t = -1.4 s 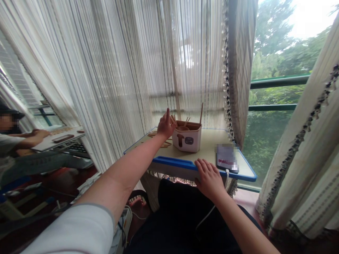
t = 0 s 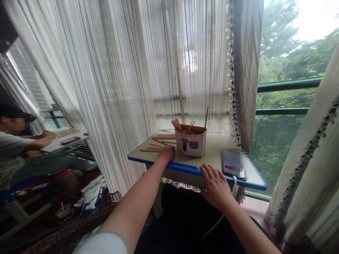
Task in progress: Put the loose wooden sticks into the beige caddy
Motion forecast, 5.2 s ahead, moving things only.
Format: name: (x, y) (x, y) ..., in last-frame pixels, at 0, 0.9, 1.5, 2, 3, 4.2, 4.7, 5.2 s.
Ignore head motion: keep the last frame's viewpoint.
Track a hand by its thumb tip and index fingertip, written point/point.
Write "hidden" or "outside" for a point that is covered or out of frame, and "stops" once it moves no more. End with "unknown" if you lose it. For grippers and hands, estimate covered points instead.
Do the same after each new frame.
light wooden stick: hidden hidden (165, 146) (165, 143) (182, 124) hidden hidden hidden
left hand: (174, 149)/(173, 150) (174, 150)/(173, 148) (174, 150)/(173, 149) (173, 146)/(175, 145) (181, 117)/(182, 116) (168, 137)/(169, 137) (170, 141)/(171, 142) (168, 150)/(169, 150)

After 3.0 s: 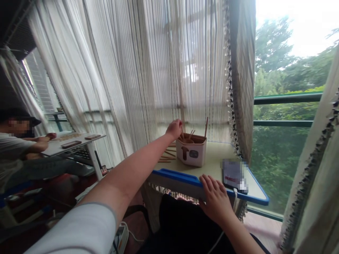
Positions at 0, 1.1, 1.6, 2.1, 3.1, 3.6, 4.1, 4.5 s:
light wooden stick: hidden hidden (165, 158) (166, 159) (171, 152) (177, 149) (178, 142) (179, 138)
left hand: (182, 125)/(183, 124) (168, 144)/(169, 144) (170, 148)/(172, 149) (168, 157)/(169, 158) (170, 152)/(172, 152) (171, 151)/(174, 152) stops
right hand: (200, 196)/(200, 177) (208, 196)/(201, 176) unknown

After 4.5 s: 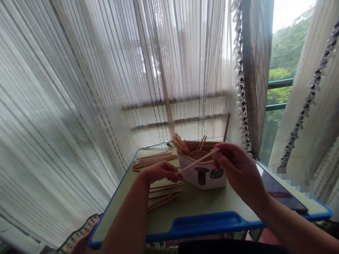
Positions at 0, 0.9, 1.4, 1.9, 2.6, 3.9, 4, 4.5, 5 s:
light wooden stick: (198, 161) (191, 129) (185, 145) hidden hidden hidden hidden hidden hidden
light wooden stick: hidden hidden (162, 190) (164, 190) (169, 166) (204, 114) (206, 114) (198, 135) (199, 139)
left hand: (179, 176)/(182, 179) (178, 181)/(177, 179) (171, 190)/(171, 184) (171, 190)/(172, 188) (174, 161)/(174, 162) (179, 196)/(182, 186) (178, 198)/(181, 187) (181, 195)/(182, 187) (180, 199)/(179, 189)
right hand: (214, 154)/(214, 148) (190, 122)/(187, 119) (187, 132)/(187, 135) (180, 137)/(177, 140) (184, 144)/(182, 143) (230, 92)/(223, 94) (232, 91)/(225, 93) (199, 118)/(201, 120) (200, 127)/(200, 128)

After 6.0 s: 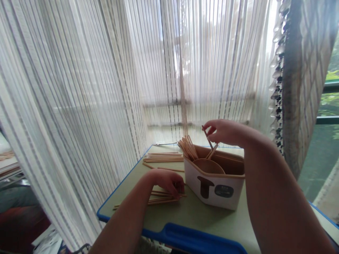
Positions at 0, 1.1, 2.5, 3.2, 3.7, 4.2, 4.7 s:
long dark brown stick: (208, 139) (205, 130) (210, 142) stops
left hand: (180, 205)/(181, 195) (177, 187)/(180, 185) (179, 203)/(181, 198) stops
right hand: (210, 137)/(202, 132) (206, 128)/(207, 129) (197, 140)/(197, 127) (198, 138)/(194, 122) (205, 136)/(196, 134) (194, 139)/(192, 137) (202, 134)/(201, 131)

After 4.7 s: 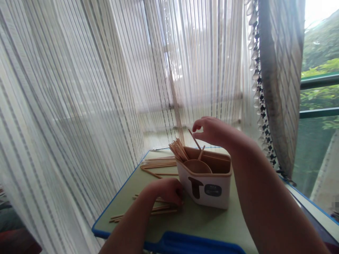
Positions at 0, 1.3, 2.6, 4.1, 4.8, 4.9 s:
light wooden stick: (160, 201) (163, 191) (164, 145) (192, 125) (199, 98) (195, 103)
left hand: (179, 207)/(180, 202) (181, 181)/(180, 181) (156, 150)/(157, 148) (176, 156)/(174, 159) stops
right hand: (193, 136)/(192, 134) (179, 137)/(181, 139) (166, 143)/(166, 148) (208, 100)/(206, 97) (187, 125)/(190, 133) (187, 129)/(191, 137)

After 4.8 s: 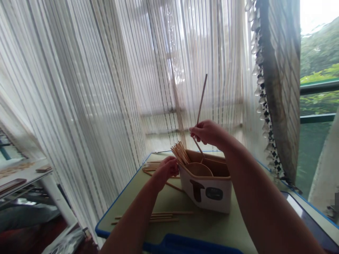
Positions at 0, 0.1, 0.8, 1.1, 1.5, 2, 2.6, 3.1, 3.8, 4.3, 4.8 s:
light wooden stick: (201, 103) (197, 107) (189, 140) hidden hidden hidden hidden hidden hidden hidden hidden
light wooden stick: (172, 213) (172, 213) (172, 213) (172, 213) (172, 213) (171, 209) (166, 157) (166, 150) (193, 130) (203, 135) (192, 135)
left hand: (178, 160)/(177, 162) (179, 160)/(177, 162) (179, 160)/(177, 162) (179, 163)/(177, 164) (182, 214)/(182, 203) (180, 211)/(181, 209) (162, 152)/(162, 151) (160, 150)/(160, 149) (164, 155)/(165, 155) (172, 160)/(172, 158) (171, 158)/(172, 156)
right hand: (190, 128)/(193, 136) (189, 132)/(193, 140) (179, 138)/(188, 149) (183, 141)/(191, 150) (185, 138)/(191, 145) (183, 139)/(189, 145) (172, 148)/(176, 150) (173, 144)/(174, 141) (206, 110)/(202, 110) (212, 108)/(209, 110) (197, 115)/(195, 116)

